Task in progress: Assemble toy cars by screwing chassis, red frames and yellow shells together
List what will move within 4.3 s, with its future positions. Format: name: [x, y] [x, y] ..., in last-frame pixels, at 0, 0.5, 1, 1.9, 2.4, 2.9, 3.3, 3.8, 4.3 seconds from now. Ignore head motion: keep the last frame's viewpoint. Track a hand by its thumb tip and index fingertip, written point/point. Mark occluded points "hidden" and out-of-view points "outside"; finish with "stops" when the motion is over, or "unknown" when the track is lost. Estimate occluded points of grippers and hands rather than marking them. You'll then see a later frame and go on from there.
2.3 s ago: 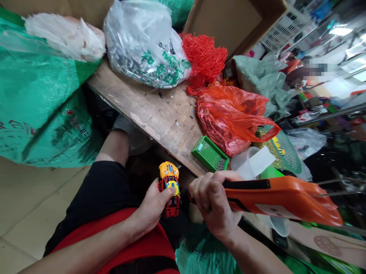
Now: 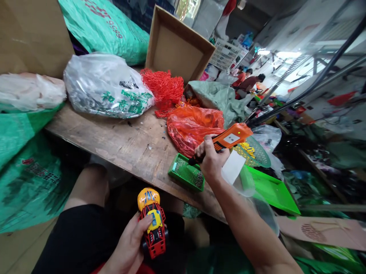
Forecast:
orange electric screwdriver: [222, 142] [219, 142] [219, 142] [209, 211] [171, 241] [168, 240] [167, 240] [168, 238] hidden
left hand: [154, 214]/[157, 212] [154, 214]/[157, 213] [153, 213]/[156, 213] [158, 212]/[160, 211] [159, 214]/[161, 210] [160, 217]/[161, 212] [160, 217]/[161, 213] stops
right hand: [207, 134]/[209, 139] [205, 134]/[206, 139] [204, 134]/[205, 139] [198, 188]/[201, 194] [174, 216]/[175, 218] unknown

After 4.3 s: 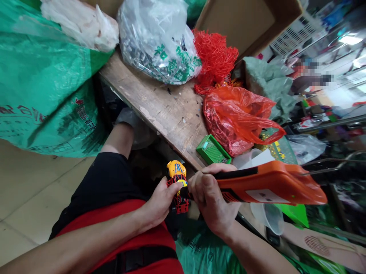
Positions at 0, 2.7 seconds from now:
yellow and red toy car: [178, 186] [167, 174]
left hand: [185, 181]/[181, 178] [166, 171]/[177, 174]

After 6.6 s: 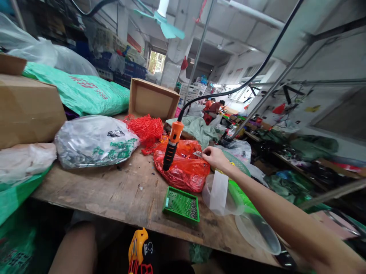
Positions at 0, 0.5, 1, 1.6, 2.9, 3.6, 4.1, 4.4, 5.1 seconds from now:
yellow and red toy car: hidden hidden outside outside [131, 273] outside outside outside outside
small silver toy car part: [198, 154] [192, 168] [151, 192] [148, 209] [141, 250] [132, 273] [135, 271] [134, 271] outside
right hand: [199, 153]/[201, 153] [191, 173]/[183, 158] [151, 198]/[141, 187] [156, 216]/[144, 214] [146, 262]/[139, 248] outside outside/[133, 272] outside/[132, 262] outside/[143, 251]

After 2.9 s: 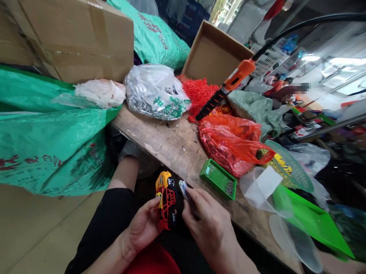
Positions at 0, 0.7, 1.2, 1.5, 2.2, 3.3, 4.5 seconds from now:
yellow and red toy car: [167, 200] [166, 201] [167, 203] [167, 203] [171, 212] [176, 213] [169, 213]
small silver toy car part: [185, 190] [173, 201] [174, 201] [172, 200] [176, 214] [181, 217] [171, 220]
left hand: [161, 198]/[170, 196] [165, 200]/[169, 197] [166, 201]/[170, 196] [166, 202]/[170, 196] [170, 208]/[175, 204] [173, 208]/[179, 200] [177, 216]/[175, 205]
right hand: [188, 200]/[183, 189] [175, 210]/[172, 205] [175, 207]/[171, 200] [174, 207]/[171, 194] [173, 208]/[178, 192] [179, 211]/[180, 206] [173, 212]/[171, 210]

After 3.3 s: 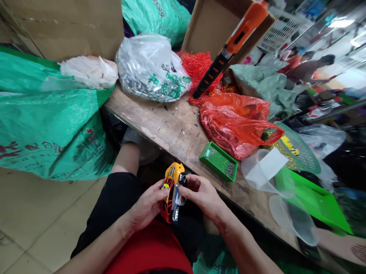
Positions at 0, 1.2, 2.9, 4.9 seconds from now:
orange electric screwdriver: [230, 49] [230, 49] [275, 121] [269, 130]
small silver toy car part: [178, 196] [169, 200] hidden [175, 200]
left hand: [171, 188]/[178, 182] [175, 196]/[174, 186] unknown
right hand: [176, 191]/[178, 186] [171, 192]/[169, 190] [244, 114]/[243, 119] [244, 120]/[243, 128]

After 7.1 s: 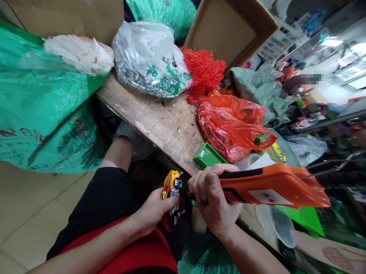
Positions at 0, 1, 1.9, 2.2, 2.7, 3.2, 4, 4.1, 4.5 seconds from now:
yellow and red toy car: [173, 199] [173, 202] [171, 206] [172, 207] [171, 201] [171, 196] stops
orange electric screwdriver: [254, 186] [260, 195] [245, 195] [243, 187] [292, 144] [261, 138] [263, 137] [267, 137] [307, 165]
small silver toy car part: [174, 201] [175, 204] [173, 207] [174, 208] [172, 203] [171, 198] [169, 197] stops
left hand: [184, 197]/[181, 197] [182, 201]/[181, 201] [180, 205]/[178, 203] [180, 203]/[179, 202] [175, 198]/[177, 198] [177, 192]/[178, 192] [175, 191]/[177, 191] stops
right hand: [207, 173]/[213, 176] [210, 178]/[214, 184] [204, 179]/[208, 187] [206, 174]/[211, 179] [263, 127]/[261, 138] [246, 124]/[246, 131] [246, 124]/[246, 130] [249, 124]/[249, 131] [271, 141]/[269, 159]

